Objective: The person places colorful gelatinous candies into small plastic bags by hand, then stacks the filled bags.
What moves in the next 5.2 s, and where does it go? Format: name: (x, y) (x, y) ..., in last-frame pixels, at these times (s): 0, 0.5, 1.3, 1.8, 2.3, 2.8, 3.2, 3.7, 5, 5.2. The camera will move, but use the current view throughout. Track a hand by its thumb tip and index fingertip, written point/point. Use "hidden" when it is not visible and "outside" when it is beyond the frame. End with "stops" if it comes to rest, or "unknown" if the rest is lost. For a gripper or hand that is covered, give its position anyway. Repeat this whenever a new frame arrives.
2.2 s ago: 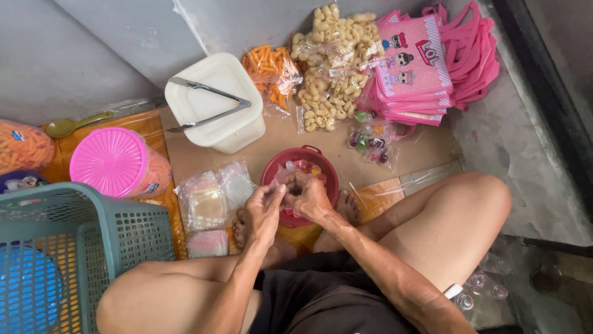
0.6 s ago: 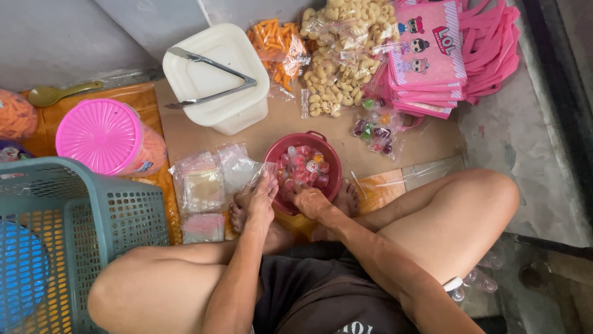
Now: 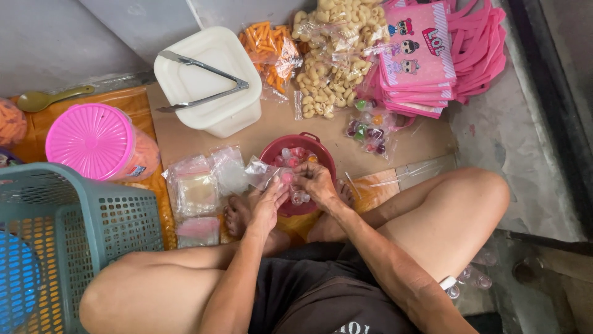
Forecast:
left hand: (279, 173)/(275, 175) (290, 176)/(280, 170) (279, 171)/(278, 163) (265, 168)/(260, 165) (265, 170)/(260, 168) (269, 172)/(264, 170) (268, 174)/(265, 172) (278, 175)/(271, 170) (272, 170)/(265, 167) (267, 169)/(260, 167)
right hand: (291, 179)/(293, 170) (286, 180)/(284, 175) (293, 173)/(289, 173) (285, 206)/(277, 202) (312, 183)/(316, 179) (312, 191)/(311, 189) (290, 200)/(294, 183) (282, 176)/(283, 174) (302, 193)/(301, 193) (303, 193)/(303, 194)

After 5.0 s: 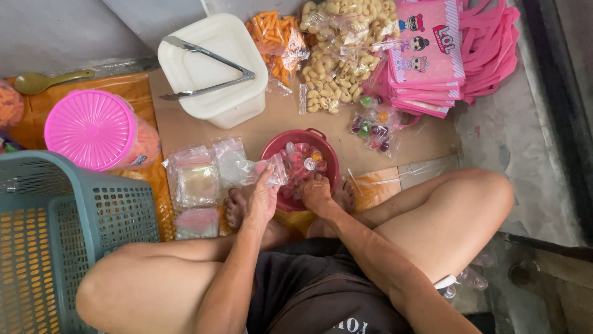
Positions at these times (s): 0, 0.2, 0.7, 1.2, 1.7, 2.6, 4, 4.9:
right hand: (305, 189)/(304, 188) (306, 189)/(306, 190) (295, 173)/(294, 154) (285, 174)/(289, 171) (292, 185)/(290, 179) (290, 186)/(294, 181) (288, 173)/(285, 171) (286, 171)/(285, 172)

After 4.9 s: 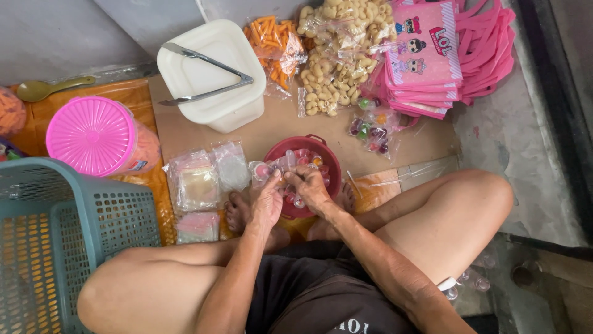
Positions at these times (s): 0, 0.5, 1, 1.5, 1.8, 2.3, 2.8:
small clear plastic bag: (272, 173) (286, 170) (294, 180) stops
purple jelly candy: (276, 173) (282, 172) (284, 182) (288, 183) stops
left hand: (284, 170)/(272, 166) (271, 167)/(271, 166) (282, 167)/(281, 166) (284, 169)/(285, 171) (288, 168)/(288, 170) stops
right hand: (284, 172)/(282, 174) (297, 164)/(296, 162) (299, 165)/(302, 156) (299, 165)/(302, 156) (295, 167)/(301, 155) (291, 172)/(299, 159) (299, 167)/(304, 159)

